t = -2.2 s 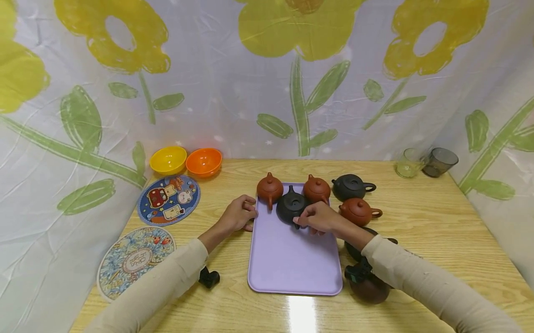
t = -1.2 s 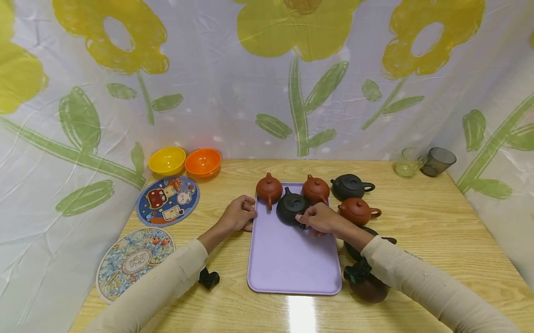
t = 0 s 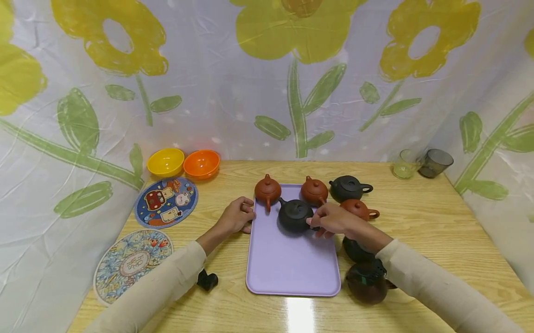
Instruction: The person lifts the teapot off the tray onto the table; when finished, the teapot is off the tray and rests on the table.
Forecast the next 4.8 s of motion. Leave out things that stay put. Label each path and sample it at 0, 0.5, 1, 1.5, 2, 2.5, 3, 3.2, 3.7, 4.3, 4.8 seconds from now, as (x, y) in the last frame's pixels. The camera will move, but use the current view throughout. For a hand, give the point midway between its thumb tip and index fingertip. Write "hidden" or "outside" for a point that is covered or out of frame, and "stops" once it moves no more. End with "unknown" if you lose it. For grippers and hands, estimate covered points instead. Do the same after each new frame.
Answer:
black clay teapot: (295, 216) (307, 212) (323, 210) (348, 203) (374, 194) (389, 197) (389, 204) stops
right hand: (303, 224) (318, 221) (338, 219) (364, 209) (390, 202) (404, 202) (401, 208) (400, 208) (399, 205) (402, 195) (392, 186)

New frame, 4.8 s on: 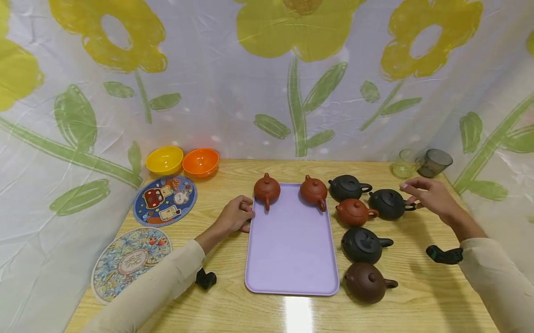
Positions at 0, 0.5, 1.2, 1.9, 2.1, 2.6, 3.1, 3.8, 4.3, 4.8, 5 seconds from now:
right hand: (392, 185) (347, 189) (292, 201) (271, 200) (268, 198) (260, 202) (260, 203) (259, 203) (265, 202) (270, 199) (274, 198)

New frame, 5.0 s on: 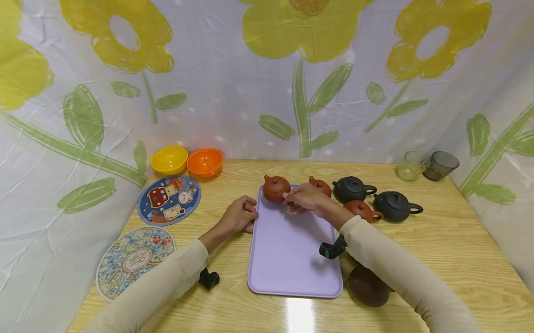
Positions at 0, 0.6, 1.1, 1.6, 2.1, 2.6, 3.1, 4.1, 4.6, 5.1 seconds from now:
red clay teapot: (276, 189) (286, 189) (296, 191) (316, 200) (351, 206) (380, 215) (397, 223) (400, 231) stops
right hand: (278, 198) (291, 200) (304, 201) (328, 211) (366, 217) (396, 225) (413, 233) (414, 240) (414, 239) (416, 235)

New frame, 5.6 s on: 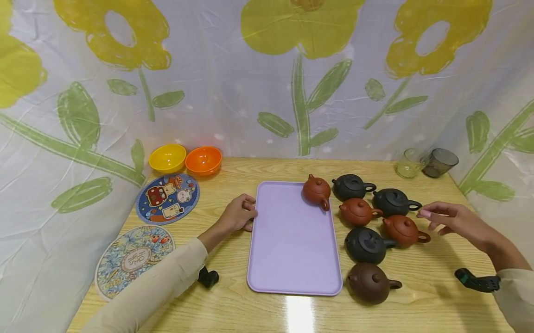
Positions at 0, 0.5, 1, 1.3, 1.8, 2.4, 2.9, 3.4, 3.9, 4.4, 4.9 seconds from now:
red clay teapot: (316, 190) (316, 190) (316, 190) (316, 190) (315, 191) (306, 192) (302, 193) stops
right hand: (414, 211) (378, 198) (339, 192) (327, 190) (318, 188) (307, 190) (304, 190) (308, 200) stops

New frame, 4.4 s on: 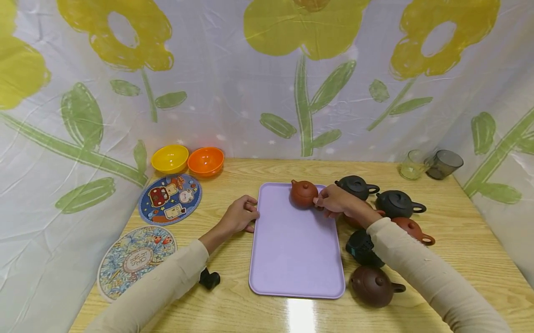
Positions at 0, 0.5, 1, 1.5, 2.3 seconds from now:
red clay teapot: (304, 194) (303, 194) (304, 194) (310, 193) (328, 209)
right hand: (308, 203) (306, 203) (309, 202) (317, 202) (341, 216)

